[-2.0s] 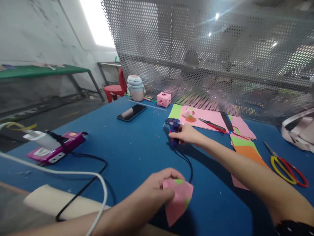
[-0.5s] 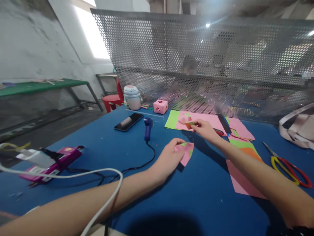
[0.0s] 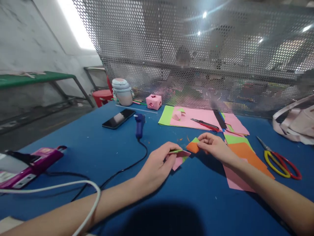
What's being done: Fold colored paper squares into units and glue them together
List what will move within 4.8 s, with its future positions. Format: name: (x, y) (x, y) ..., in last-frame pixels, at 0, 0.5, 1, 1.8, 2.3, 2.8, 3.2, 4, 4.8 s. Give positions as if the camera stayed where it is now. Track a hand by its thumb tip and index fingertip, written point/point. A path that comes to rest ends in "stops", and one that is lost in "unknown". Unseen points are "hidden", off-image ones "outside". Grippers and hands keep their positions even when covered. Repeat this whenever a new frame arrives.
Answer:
pink and green folded paper unit: (180, 158) (180, 148) (182, 152) (184, 156) (190, 149) (184, 143) (183, 143) (183, 144) (186, 147)
orange and green folded paper unit: (193, 146) (193, 152) (194, 151) (202, 179) (202, 171) (195, 156) (196, 152) (199, 156) (196, 157)
left hand: (177, 152)/(183, 150) (180, 143)/(180, 142) (183, 145)/(184, 145) (179, 155)/(183, 155) (189, 157)/(191, 142) (183, 146)/(183, 140) (182, 145)/(181, 139) (182, 145)/(182, 140) (184, 149)/(186, 143)
right hand: (198, 143)/(198, 141) (197, 148)/(195, 146) (199, 148)/(196, 147) (193, 158)/(192, 165) (195, 155)/(198, 159) (204, 156)/(199, 154) (204, 151)/(202, 152) (201, 149)/(197, 147) (199, 152)/(193, 150)

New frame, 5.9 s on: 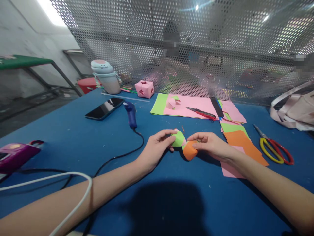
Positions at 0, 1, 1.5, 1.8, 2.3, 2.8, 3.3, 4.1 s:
orange and green folded paper unit: (189, 151) (190, 149) (188, 146) (190, 145) (191, 125) (180, 107) (181, 110) (177, 106)
pale pink folded paper unit: (171, 104) (171, 104) (171, 104) (171, 104) (171, 104) (171, 104) (167, 101) (164, 104)
left hand: (176, 137)/(178, 133) (179, 142)/(183, 137) (188, 155)/(182, 130) (184, 150)/(182, 131) (174, 138)/(171, 128) (175, 141)/(176, 132) (175, 145)/(178, 134) (176, 145)/(179, 136)
right hand: (192, 146)/(188, 141) (191, 146)/(187, 138) (193, 142)/(189, 134) (189, 148)/(185, 132) (189, 121)/(190, 114) (184, 105)/(186, 99) (165, 105)/(167, 97) (177, 112)/(177, 105)

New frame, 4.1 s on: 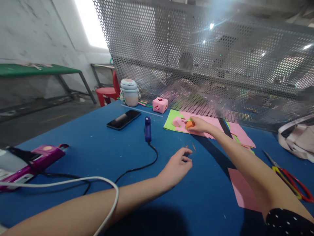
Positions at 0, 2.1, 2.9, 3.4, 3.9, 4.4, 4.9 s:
pink paper square: (243, 191) (243, 191) (243, 191) (251, 191) (228, 173) (211, 165) (214, 157)
left hand: (190, 164)/(193, 154) (215, 195)/(215, 193) (190, 138)/(190, 133) (204, 170)/(208, 167) (209, 158)/(210, 152) (202, 153)/(203, 149) (202, 150)/(204, 148)

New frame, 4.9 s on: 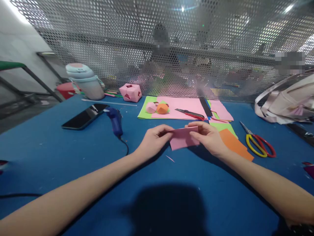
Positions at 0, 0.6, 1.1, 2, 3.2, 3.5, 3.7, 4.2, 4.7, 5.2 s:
pink paper square: (184, 138) (181, 136) (174, 151) stops
left hand: (173, 134)/(176, 132) (169, 138)/(173, 139) (162, 164)/(168, 158) (181, 207)/(178, 175) (172, 152)/(171, 140) (171, 155)/(173, 142) (171, 158)/(169, 141) (168, 176)/(171, 157) (173, 185)/(177, 164) (172, 153)/(172, 147)
right hand: (192, 132)/(189, 128) (168, 196)/(157, 172) (196, 148)/(192, 135) (182, 203)/(176, 164) (174, 155)/(181, 136) (171, 160)/(171, 140) (174, 162)/(177, 140) (180, 173)/(181, 148) (182, 194)/(181, 158) (172, 151)/(171, 138)

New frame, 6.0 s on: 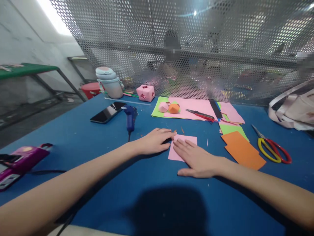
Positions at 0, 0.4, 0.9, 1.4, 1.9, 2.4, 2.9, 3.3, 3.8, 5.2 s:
pink paper square: (183, 148) (183, 148) (183, 148) (183, 148) (183, 148) (183, 148) (183, 148) (183, 148) (191, 146) (180, 146)
left hand: (170, 143)/(176, 139) (163, 137)/(175, 135) (167, 137)/(177, 132) (181, 151)/(183, 138) (178, 149)/(179, 138) (178, 148)/(179, 138) (182, 162)/(184, 146) (176, 171)/(180, 151) (183, 147)/(188, 146) (177, 144)/(179, 142)
right hand: (179, 174)/(173, 146) (176, 176)/(169, 147) (190, 180)/(179, 150) (189, 160)/(193, 140) (200, 183)/(190, 157) (197, 203)/(185, 164) (275, 202)/(248, 170) (197, 164)/(192, 157) (202, 153)/(198, 147) (233, 153)/(225, 150)

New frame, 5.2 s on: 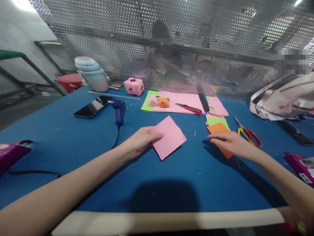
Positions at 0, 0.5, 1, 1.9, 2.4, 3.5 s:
scissors with yellow and red handles: (246, 133) (243, 134) (227, 134) (207, 151) stops
left hand: (165, 135)/(166, 133) (159, 142)/(164, 134) (163, 136)/(164, 130) (163, 137)/(164, 132) stops
right hand: (213, 141)/(208, 139) (244, 136)/(247, 134) (222, 140)/(219, 127) (201, 154)/(197, 146) (201, 155)/(198, 147) (202, 154)/(199, 149)

